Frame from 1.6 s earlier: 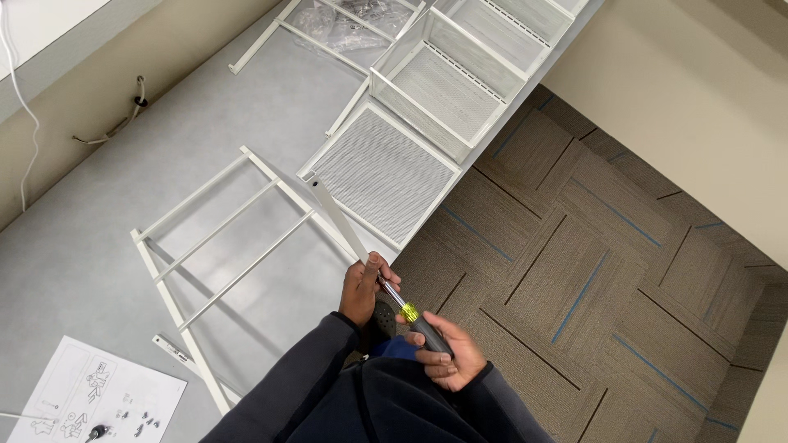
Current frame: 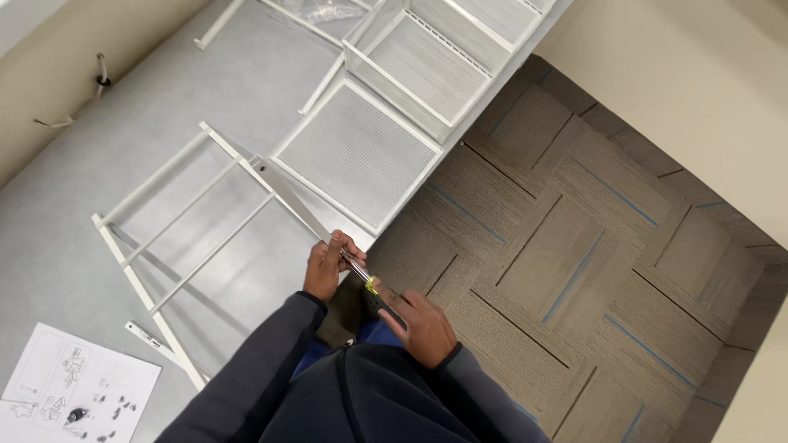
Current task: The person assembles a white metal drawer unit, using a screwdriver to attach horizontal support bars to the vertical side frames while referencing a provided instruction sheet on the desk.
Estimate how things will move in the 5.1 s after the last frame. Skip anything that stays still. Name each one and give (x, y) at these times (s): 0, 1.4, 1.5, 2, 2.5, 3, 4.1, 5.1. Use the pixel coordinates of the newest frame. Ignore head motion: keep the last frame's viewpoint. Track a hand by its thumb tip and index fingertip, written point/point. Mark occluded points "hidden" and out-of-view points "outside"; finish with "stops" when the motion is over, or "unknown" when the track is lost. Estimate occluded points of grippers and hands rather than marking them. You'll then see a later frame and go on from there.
screwdriver with black and yellow-green handle: (374, 288) (382, 285) (379, 284) (380, 284) (373, 284) (369, 279) (367, 269) (389, 277)
flat white metal support bar: (299, 208) (302, 211) (300, 207) (305, 209) (307, 203) (304, 196) stops
left hand: (337, 234)/(356, 255) (341, 227)/(357, 250) (341, 229)/(357, 251) (343, 228)/(357, 249) (339, 225)/(352, 247) (335, 218)/(346, 240) (335, 208)/(348, 230) (334, 213)/(352, 228)
right hand: (385, 309)/(387, 277) (389, 298)/(391, 273) (398, 292)/(390, 280) (398, 286)/(392, 289) (385, 288)/(380, 302) (380, 281)/(384, 291) (369, 282)/(382, 277) (387, 293)/(395, 280)

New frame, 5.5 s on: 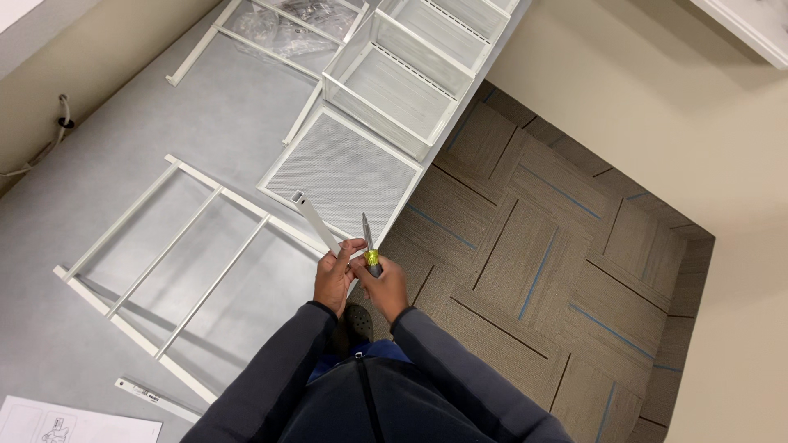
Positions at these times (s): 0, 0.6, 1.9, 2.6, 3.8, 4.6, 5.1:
screwdriver with black and yellow-green handle: (372, 253) (354, 258) (390, 301) (308, 325) (287, 343) (217, 440) outside
flat white metal support bar: (319, 225) (325, 232) (325, 271) (130, 433) (161, 431) stops
left hand: (348, 241)/(361, 241) (349, 246)/(362, 244) (333, 269)/(338, 279) outside/(209, 435) (215, 392)/(238, 382) outside outside
right hand: (356, 267)/(360, 272) (347, 269)/(352, 266) (377, 309)/(383, 305) (311, 335)/(315, 331) (288, 355)/(293, 352) (228, 439)/(228, 424) outside

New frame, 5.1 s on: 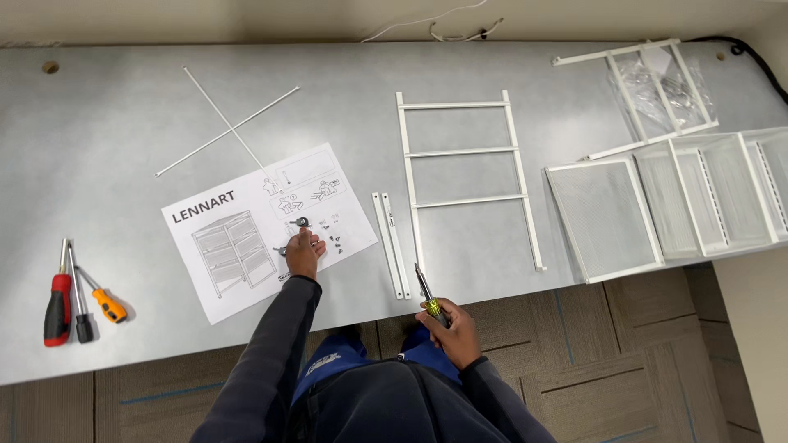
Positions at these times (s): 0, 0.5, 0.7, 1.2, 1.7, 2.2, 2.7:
screwdriver with black and yellow-green handle: (432, 305) (415, 295) (373, 294) (233, 319) (133, 282) (125, 269) (113, 278)
left hand: (302, 227)/(313, 231) (363, 272)/(370, 268) (377, 296)/(374, 280) (249, 318)/(242, 302) (161, 288)/(156, 277) (155, 276)/(147, 260) (198, 333)/(199, 315)
right hand: (419, 314)/(420, 310) (407, 311)/(407, 293) (384, 312)/(380, 289) (374, 321)/(364, 319) (332, 328)/(328, 325) (322, 343)/(320, 338) (340, 353)/(337, 351)

